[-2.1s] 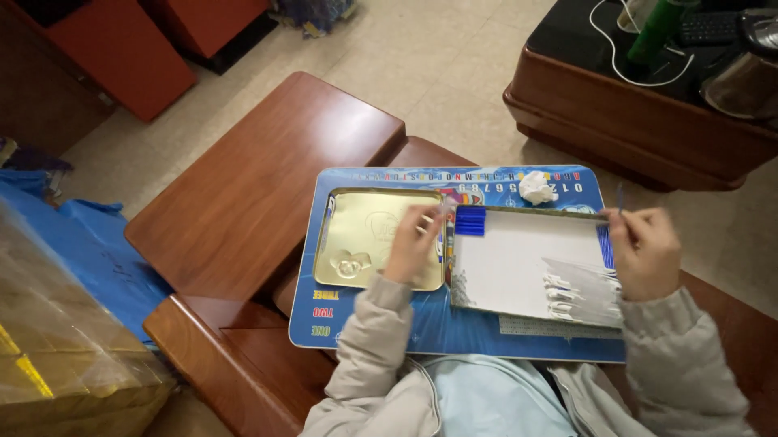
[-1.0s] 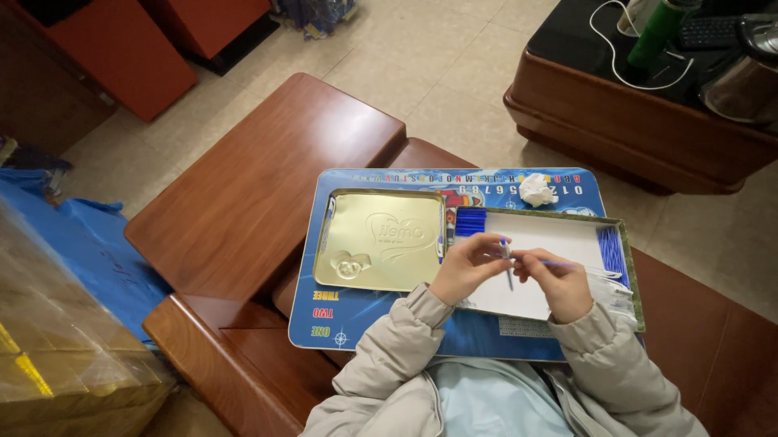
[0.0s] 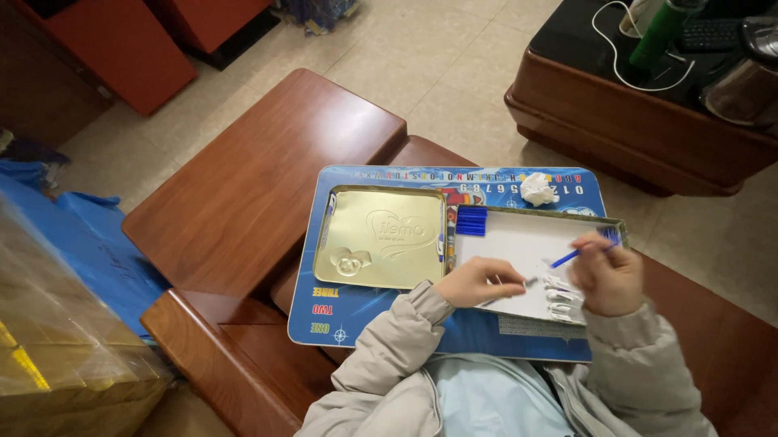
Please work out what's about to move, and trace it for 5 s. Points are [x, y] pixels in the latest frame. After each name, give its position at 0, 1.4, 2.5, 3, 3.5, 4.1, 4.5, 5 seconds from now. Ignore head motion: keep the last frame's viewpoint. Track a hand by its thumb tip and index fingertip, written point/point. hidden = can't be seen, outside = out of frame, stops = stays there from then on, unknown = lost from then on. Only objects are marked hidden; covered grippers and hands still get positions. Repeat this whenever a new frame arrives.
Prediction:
clear pen barrel with white grip: [518, 286] [488, 265] [623, 184] [579, 279] hidden hidden hidden hidden
blue pen cap: [565, 259] [478, 211] hidden hidden hidden hidden hidden hidden
thin blue ink refill: [607, 243] hidden [673, 181] [586, 270] [592, 268] [615, 225] [621, 234] [588, 236]
thin blue ink refill: hidden hidden [519, 246] [513, 236] [514, 237] [530, 252] [507, 234] [460, 216]
left hand: [521, 292]/[527, 288] [503, 262]/[510, 249] [510, 269]/[519, 267] [506, 260]/[516, 260] [508, 260]/[517, 262] [511, 270]/[513, 266] [503, 255]/[505, 248] [462, 219]/[466, 216]
right hand: [588, 249]/[574, 247] [491, 220]/[489, 220] [624, 179]/[617, 180] [582, 284]/[582, 278] [586, 283]/[588, 276] [592, 228]/[588, 216] [615, 243]/[616, 238] [467, 292]/[466, 287]

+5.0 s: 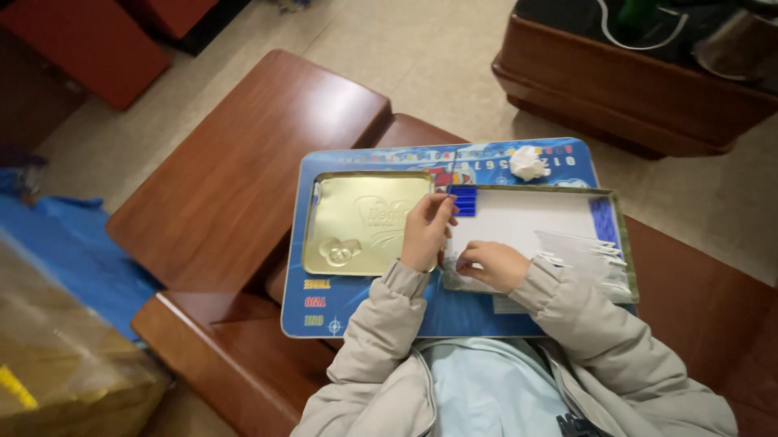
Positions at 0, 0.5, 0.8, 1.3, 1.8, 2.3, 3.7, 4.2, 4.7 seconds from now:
clear pen barrel with white grip: [431, 224] [431, 224] [431, 224] [431, 224] [431, 224] [431, 230] [484, 217] [480, 219] [503, 248]
blue pen cap: hidden hidden hidden hidden hidden hidden [467, 207] [459, 209] [490, 231]
thin blue ink refill: [580, 207] [541, 213] [513, 217] [611, 212] hidden hidden hidden hidden hidden
thin blue ink refill: [447, 197] [445, 193] [495, 209] [607, 214] hidden hidden hidden hidden hidden
thin blue ink refill: hidden hidden hidden hidden hidden [617, 212] [514, 240] [515, 240] [546, 228]
left hand: [449, 200]/[453, 197] [443, 198]/[447, 193] [490, 230]/[490, 223] [420, 217]/[408, 219] [426, 231]/[413, 234] [429, 225]/[416, 229] [481, 216]/[480, 201] [474, 214]/[472, 202] [508, 242]/[505, 223]
right hand: [460, 273]/[459, 268] [457, 276]/[455, 267] [492, 212]/[488, 210] [602, 219]/[607, 220] [600, 219]/[616, 222] [605, 215]/[623, 220] [508, 240]/[497, 226] [508, 241]/[500, 229] [533, 225]/[515, 239]

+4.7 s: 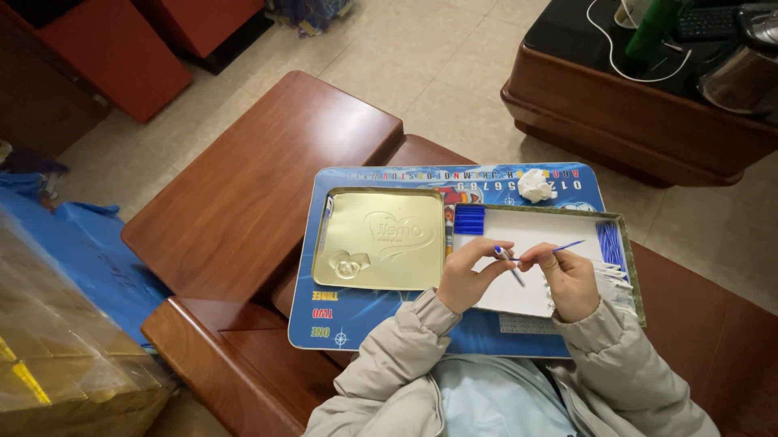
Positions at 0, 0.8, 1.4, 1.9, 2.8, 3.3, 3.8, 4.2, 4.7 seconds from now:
clear pen barrel with white grip: [511, 267] [508, 321] [525, 346] [534, 335] [531, 230] [656, 161] [588, 268] [586, 285] hidden
blue pen cap: [498, 250] [552, 252] [473, 206] [470, 211] hidden hidden hidden hidden hidden
thin blue ink refill: [553, 250] [600, 241] hidden hidden [561, 218] [710, 185] [621, 270] [604, 279] [605, 253]
thin blue ink refill: hidden hidden hidden hidden hidden [521, 229] [518, 225] [525, 226] [541, 246]
left hand: [516, 261]/[513, 243] [529, 313]/[538, 298] [524, 356]/[535, 347] [530, 343]/[538, 337] [501, 249]/[503, 242] [504, 254]/[510, 254] [501, 250]/[508, 252] [506, 255]/[510, 255] [514, 266]/[516, 270]
right hand: [540, 246]/[522, 259] [571, 235]/[560, 238] [481, 208]/[484, 206] [477, 216]/[480, 210] [523, 238]/[523, 226] [643, 167]/[630, 162] [604, 284]/[605, 279] [597, 303]/[597, 299] [584, 256]/[572, 227]

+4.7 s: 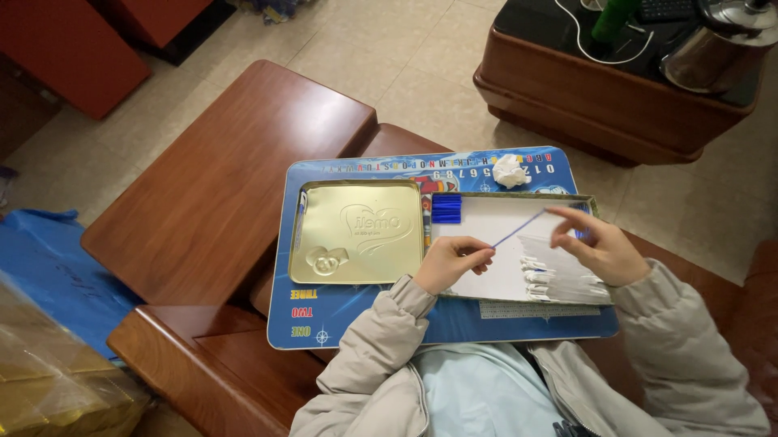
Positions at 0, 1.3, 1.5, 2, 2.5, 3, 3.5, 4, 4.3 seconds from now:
clear pen barrel with white grip: [300, 212] [300, 212] [300, 212] [300, 212] [300, 212] [305, 213] [323, 220] [406, 205] [478, 241]
blue pen cap: hidden hidden hidden hidden hidden hidden [327, 208] [398, 212] [460, 216]
thin blue ink refill: [579, 234] [525, 209] [517, 206] [587, 217] hidden hidden hidden hidden hidden
thin blue ink refill: [517, 231] [431, 207] [486, 217] [584, 219] hidden hidden hidden hidden hidden
thin blue ink refill: hidden hidden hidden hidden hidden [586, 217] [585, 212] [579, 244] [527, 267]
left hand: [492, 252]/[494, 255] [434, 209]/[441, 211] [473, 243]/[474, 242] [367, 215]/[360, 211] [342, 223]/[324, 216] [323, 226]/[308, 221] [321, 225]/[314, 226] [420, 213]/[417, 197] [482, 238]/[476, 222]
right hand: [558, 238]/[546, 210] [459, 238]/[451, 233] [491, 201]/[482, 196] [580, 225]/[592, 230] [574, 221]/[591, 223] [578, 224]/[596, 221] [571, 216]/[584, 214] [538, 236]/[526, 227] [501, 257]/[489, 245]

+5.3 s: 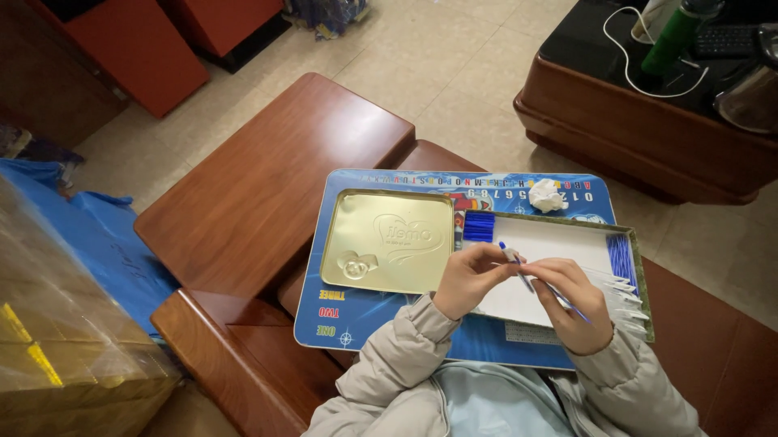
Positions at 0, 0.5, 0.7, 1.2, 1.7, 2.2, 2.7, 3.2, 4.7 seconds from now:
clear pen barrel with white grip: [517, 267] [519, 280] [518, 261] [512, 271] [443, 235] [447, 231] [459, 228] [520, 221] [563, 308]
blue pen cap: [502, 246] [513, 282] [515, 261] [539, 266] [502, 217] [482, 216] hidden hidden hidden
thin blue ink refill: [560, 297] [576, 280] [579, 270] [588, 267] [598, 226] [549, 237] [505, 247] [547, 220] [565, 290]
left hand: [521, 269]/[516, 254] [528, 283]/[530, 268] [527, 274]/[526, 257] [518, 282]/[519, 267] [450, 232]/[455, 226] [453, 229]/[457, 223] [457, 224]/[448, 206] [502, 260]/[505, 257] [505, 260]/[511, 255]
right hand: [533, 280]/[523, 268] [542, 275]/[537, 273] [561, 258]/[545, 260] [540, 261]/[540, 257] [515, 223]/[515, 213] [490, 224]/[491, 221] [482, 255]/[478, 240] [517, 230]/[513, 219] [568, 302]/[560, 292]

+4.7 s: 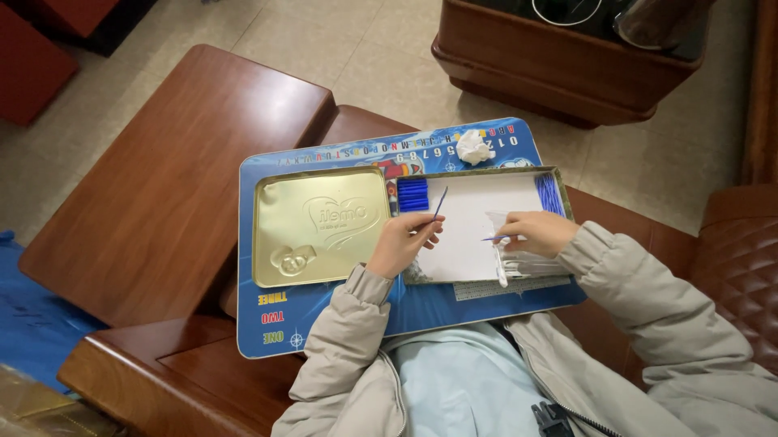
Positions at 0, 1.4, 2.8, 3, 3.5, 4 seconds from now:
thin blue ink refill: [501, 238] [505, 173] [554, 191] [553, 194] hidden hidden
thin blue ink refill: [439, 206] [484, 178] [550, 193] [549, 196] hidden hidden
left hand: [436, 225]/[442, 218] [402, 215]/[409, 207] [433, 224]/[438, 212] [435, 226]/[441, 215] stops
right hand: [505, 249]/[497, 241] [475, 187]/[474, 177] [555, 198]/[564, 204] [552, 200]/[562, 204] [549, 197]/[565, 202] [559, 188]/[566, 195]

